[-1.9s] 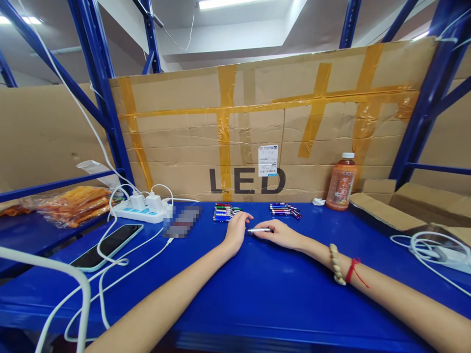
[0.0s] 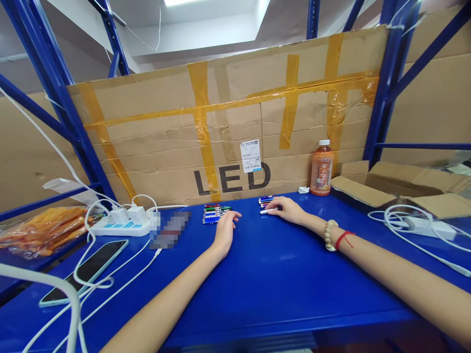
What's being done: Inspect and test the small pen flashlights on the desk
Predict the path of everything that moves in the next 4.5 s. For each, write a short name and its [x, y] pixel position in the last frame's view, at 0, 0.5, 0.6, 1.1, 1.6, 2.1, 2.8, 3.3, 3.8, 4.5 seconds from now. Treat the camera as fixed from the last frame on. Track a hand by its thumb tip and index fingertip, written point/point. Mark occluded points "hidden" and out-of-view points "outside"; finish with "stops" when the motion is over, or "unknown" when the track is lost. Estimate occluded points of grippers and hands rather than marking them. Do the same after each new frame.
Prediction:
blue pen flashlight: [211, 222] [211, 222] [211, 222] [211, 222] [211, 222] [211, 225] [245, 225] [247, 224] [247, 223] [251, 222]
left hand: [233, 214]/[241, 217] [233, 214]/[242, 217] [234, 214]/[242, 217] [234, 216]/[241, 219] [230, 228]/[220, 213] [229, 228]/[215, 219] [247, 232]/[248, 222] [241, 228]/[244, 224] [249, 224]/[252, 222] [230, 212]/[238, 213]
right hand: [267, 211]/[265, 211] [270, 208]/[267, 209] [270, 208]/[266, 209] [271, 209]/[264, 209] [263, 213]/[259, 215] [261, 216]/[256, 217] [253, 221]/[248, 219] [248, 227]/[245, 225] [247, 219]/[254, 230] [245, 225]/[240, 224]

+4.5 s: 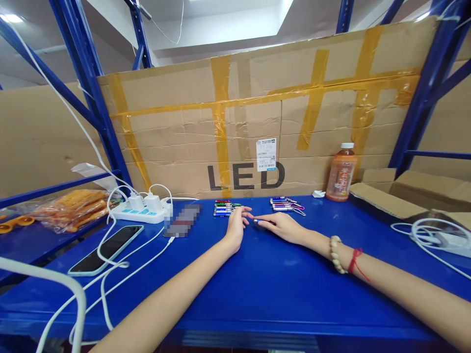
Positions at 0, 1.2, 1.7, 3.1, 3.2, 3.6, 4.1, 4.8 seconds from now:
right hand: [258, 222]/[252, 222] [259, 227]/[254, 226] [259, 230]/[255, 227] [258, 222]/[260, 230] [257, 222]/[260, 230] [257, 226]/[258, 229] [257, 228]/[258, 232] [257, 226]/[255, 228]

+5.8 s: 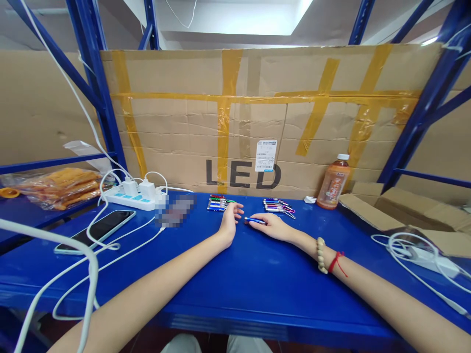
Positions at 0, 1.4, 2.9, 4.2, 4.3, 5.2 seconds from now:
blue pen flashlight: [255, 221] [256, 222] [256, 221] [256, 222] [257, 221] [274, 212]
right hand: [249, 223]/[245, 223] [248, 225]/[249, 229] [249, 224]/[248, 227] [249, 225]/[247, 228] [249, 224]/[248, 228] [270, 214]/[270, 211]

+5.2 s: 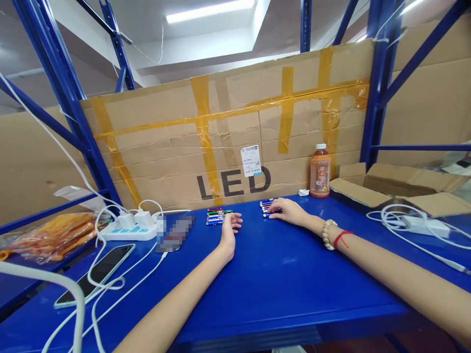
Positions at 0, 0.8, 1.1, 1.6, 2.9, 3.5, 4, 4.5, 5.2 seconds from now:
blue pen flashlight: [215, 223] [215, 223] [215, 226] [214, 227] [245, 226] [249, 220] [253, 225] stops
left hand: [233, 213]/[241, 216] [243, 229]/[239, 219] [236, 228]/[223, 218] [234, 229]/[221, 220] [240, 217]/[243, 221] [238, 214]/[237, 215] [233, 216]/[236, 217] [227, 215]/[234, 218] unknown
right hand: [268, 216]/[267, 214] [259, 222]/[258, 222] [257, 225]/[256, 226] [257, 224]/[257, 227] [248, 222]/[244, 227] [247, 222]/[247, 226] [245, 227]/[250, 235] [246, 225]/[244, 228] [246, 229]/[244, 232]

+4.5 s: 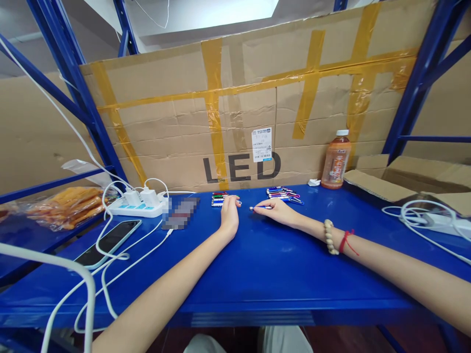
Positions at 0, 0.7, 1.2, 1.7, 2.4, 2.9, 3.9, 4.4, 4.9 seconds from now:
blue pen flashlight: [261, 208] [260, 210] [258, 211] [274, 207] [278, 202] [279, 202] hidden hidden hidden
white pen flashlight: [219, 202] [219, 202] [219, 202] [219, 202] [219, 202] [217, 206] [254, 212] [258, 209] [262, 213]
right hand: [253, 210]/[250, 212] [252, 213]/[250, 216] [254, 208]/[253, 215] [272, 209]/[270, 207] [274, 204]/[272, 201] [275, 203]/[274, 203] [256, 216]/[255, 215] stops

